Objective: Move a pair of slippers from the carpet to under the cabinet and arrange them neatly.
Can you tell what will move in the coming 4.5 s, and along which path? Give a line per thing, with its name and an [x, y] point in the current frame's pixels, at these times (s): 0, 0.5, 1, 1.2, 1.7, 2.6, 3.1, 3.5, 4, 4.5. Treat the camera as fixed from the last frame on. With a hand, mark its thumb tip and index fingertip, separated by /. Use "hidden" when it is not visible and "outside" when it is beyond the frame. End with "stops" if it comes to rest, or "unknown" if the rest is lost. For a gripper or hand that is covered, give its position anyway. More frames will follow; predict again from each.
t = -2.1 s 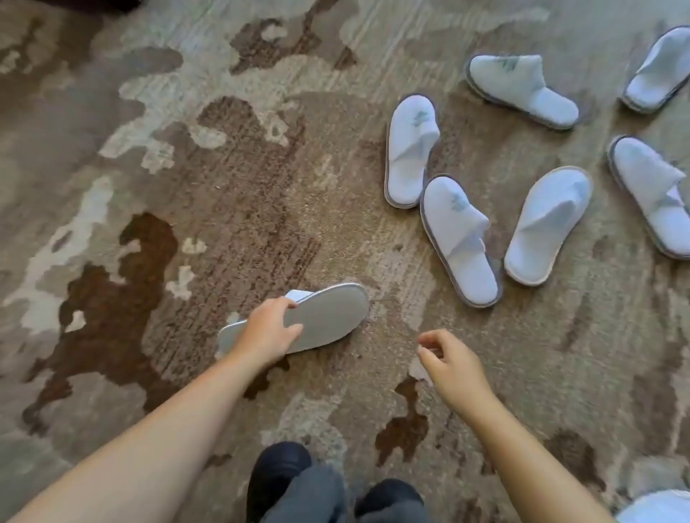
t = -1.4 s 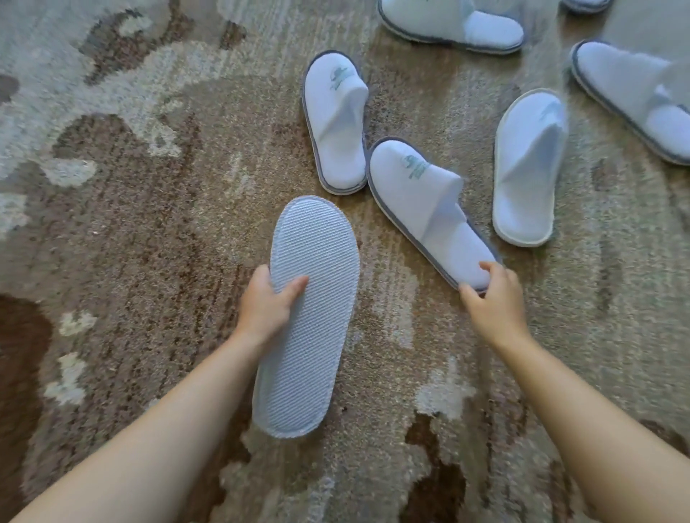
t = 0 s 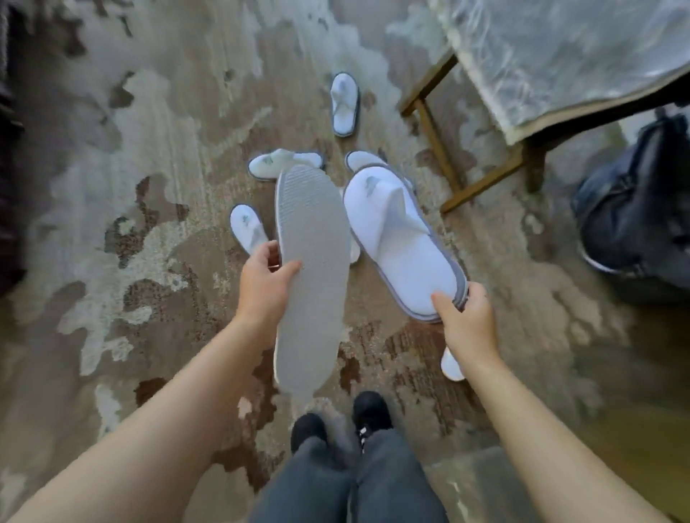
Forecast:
white slipper with gray trim: [313, 278] outside hidden hidden hidden outside outside outside outside outside
white slipper with gray trim: [403, 243] outside hidden hidden hidden outside outside outside stops
left hand: [297, 256]/[295, 241] [581, 304]/[605, 288] outside unknown
right hand: [435, 289]/[450, 300] outside unknown

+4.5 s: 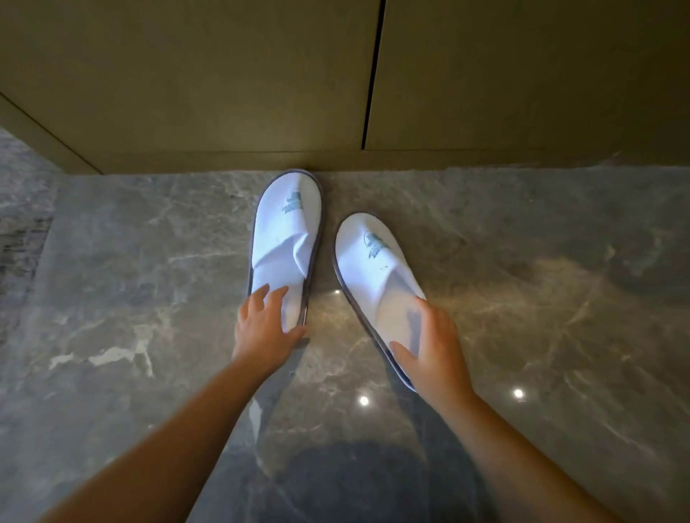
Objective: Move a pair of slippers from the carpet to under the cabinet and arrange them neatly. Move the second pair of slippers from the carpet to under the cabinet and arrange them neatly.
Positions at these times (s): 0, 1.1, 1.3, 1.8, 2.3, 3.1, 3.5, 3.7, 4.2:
white slipper with gray trim: [381, 293] [452, 254] [447, 255] [541, 251] [553, 235] hidden hidden hidden hidden
left hand: [304, 321]/[282, 280] [332, 341]/[325, 283] [335, 334]/[323, 279] [422, 342]/[419, 286] [421, 335]/[412, 301] unknown
right hand: [384, 339]/[409, 295] [434, 321]/[477, 293] [430, 322]/[471, 294] [520, 308]/[562, 290] [528, 292]/[536, 283] unknown

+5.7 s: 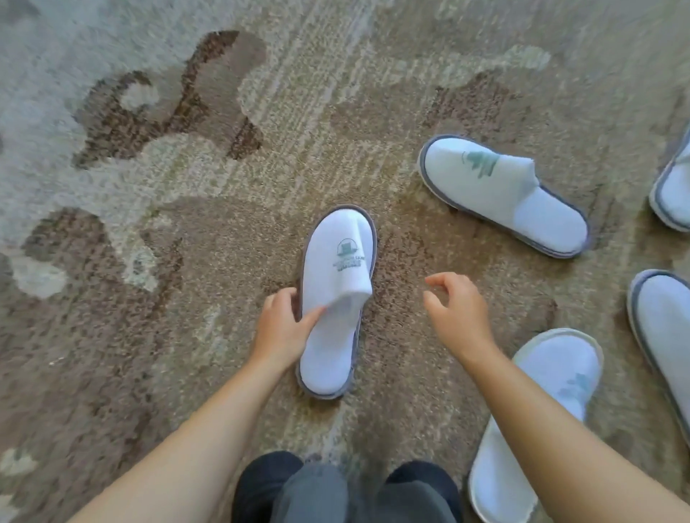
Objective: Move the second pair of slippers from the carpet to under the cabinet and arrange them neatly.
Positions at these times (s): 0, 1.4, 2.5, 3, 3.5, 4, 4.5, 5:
white slipper with gray trim and green logo: [335, 301] [357, 270] hidden hidden hidden hidden hidden hidden
white slipper with gray trim and green logo: [503, 195] [491, 203] hidden hidden hidden hidden hidden hidden
left hand: [319, 303]/[294, 288] [353, 233]/[339, 229] unknown
right hand: [427, 288]/[424, 276] [487, 223]/[496, 222] unknown

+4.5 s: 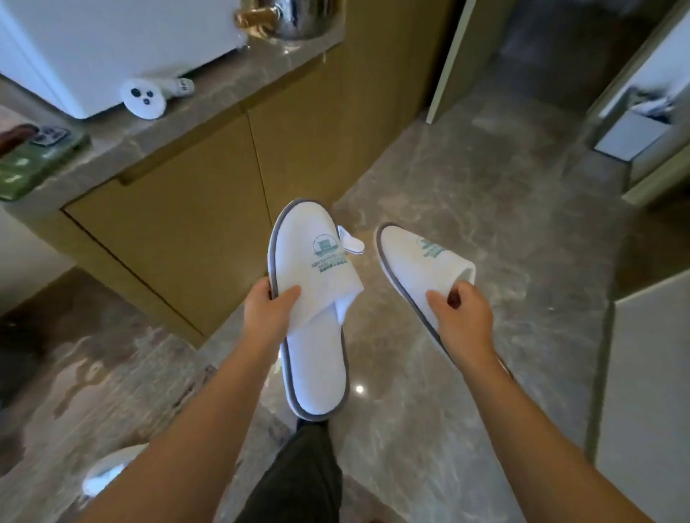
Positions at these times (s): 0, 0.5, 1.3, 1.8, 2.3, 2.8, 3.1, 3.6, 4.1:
white slipper with gray trim and green logo: [313, 308] [374, 189] [362, 178] [353, 229] [341, 247] [333, 253] [325, 260] [316, 271] [324, 260]
white slipper with gray trim and green logo: [431, 286] [454, 182] [393, 162] [376, 209] [357, 222] stops
left hand: [295, 286]/[292, 283] [365, 169]/[357, 171] [351, 168]/[346, 174] [344, 225]/[343, 227] [333, 246]/[332, 245] [324, 254]/[319, 256] [317, 268]/[305, 272] [314, 299]/[294, 301] [322, 268]/[309, 272]
right hand: [432, 288]/[447, 307] [457, 170]/[466, 172] [395, 153]/[400, 148] [373, 205]/[377, 200] [356, 221]/[357, 218] [333, 241]/[336, 242] [323, 254]/[326, 252] [313, 263]/[317, 263] [321, 251]/[323, 252]

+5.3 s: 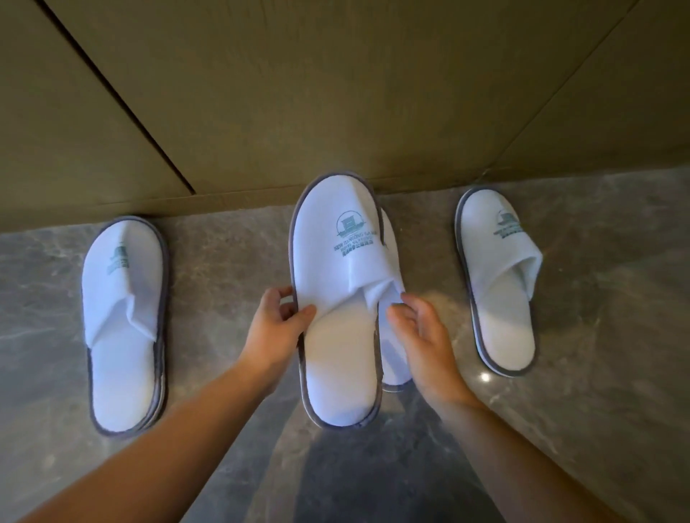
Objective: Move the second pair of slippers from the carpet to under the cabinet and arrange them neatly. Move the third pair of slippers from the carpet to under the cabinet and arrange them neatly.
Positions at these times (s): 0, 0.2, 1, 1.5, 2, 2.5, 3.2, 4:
white slipper with gray trim and green logo: [342, 299] [427, 305] [589, 349] [601, 343] [601, 343] [595, 344] [559, 261] hidden
white slipper with gray trim and green logo: [497, 279] [497, 279] [497, 279] [483, 275] [458, 266] stops
left hand: [311, 302]/[302, 289] [395, 306]/[386, 287] [412, 386]/[404, 310] [399, 389]/[406, 317] [407, 381]/[405, 312] [488, 384]/[488, 327] [491, 373]/[496, 323] unknown
right hand: [379, 313]/[389, 297] [443, 319]/[459, 302] [568, 340]/[619, 324] [470, 333]/[520, 294] [436, 317]/[488, 288] [525, 396]/[603, 386] [542, 326]/[582, 284] unknown

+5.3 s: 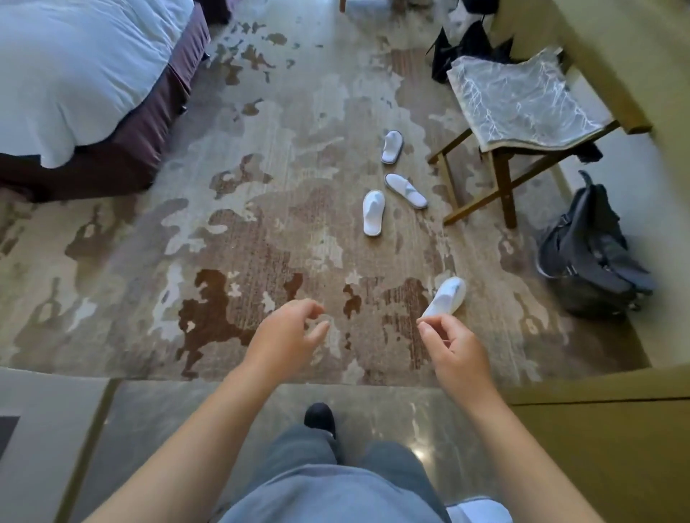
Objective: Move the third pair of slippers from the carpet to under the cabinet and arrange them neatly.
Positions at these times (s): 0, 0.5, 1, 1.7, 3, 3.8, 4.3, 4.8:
white slipper with gray trim: [391, 147] [391, 147] [391, 147] [391, 147] [392, 145] [393, 102] outside outside
white slipper with gray trim: [406, 190] [406, 190] [406, 190] [406, 190] [405, 191] [403, 114] outside [437, 21]
left hand: [327, 315]/[323, 304] [371, 132]/[367, 132] [350, 64]/[348, 68] [385, 55]/[386, 60] [390, 158]/[382, 155] [383, 110]/[383, 111] outside outside
right hand: [419, 320]/[411, 327] [436, 158]/[433, 158] [407, 41]/[404, 43] [411, 80]/[411, 80] [391, 181]/[399, 179] [411, 106]/[413, 106] outside outside

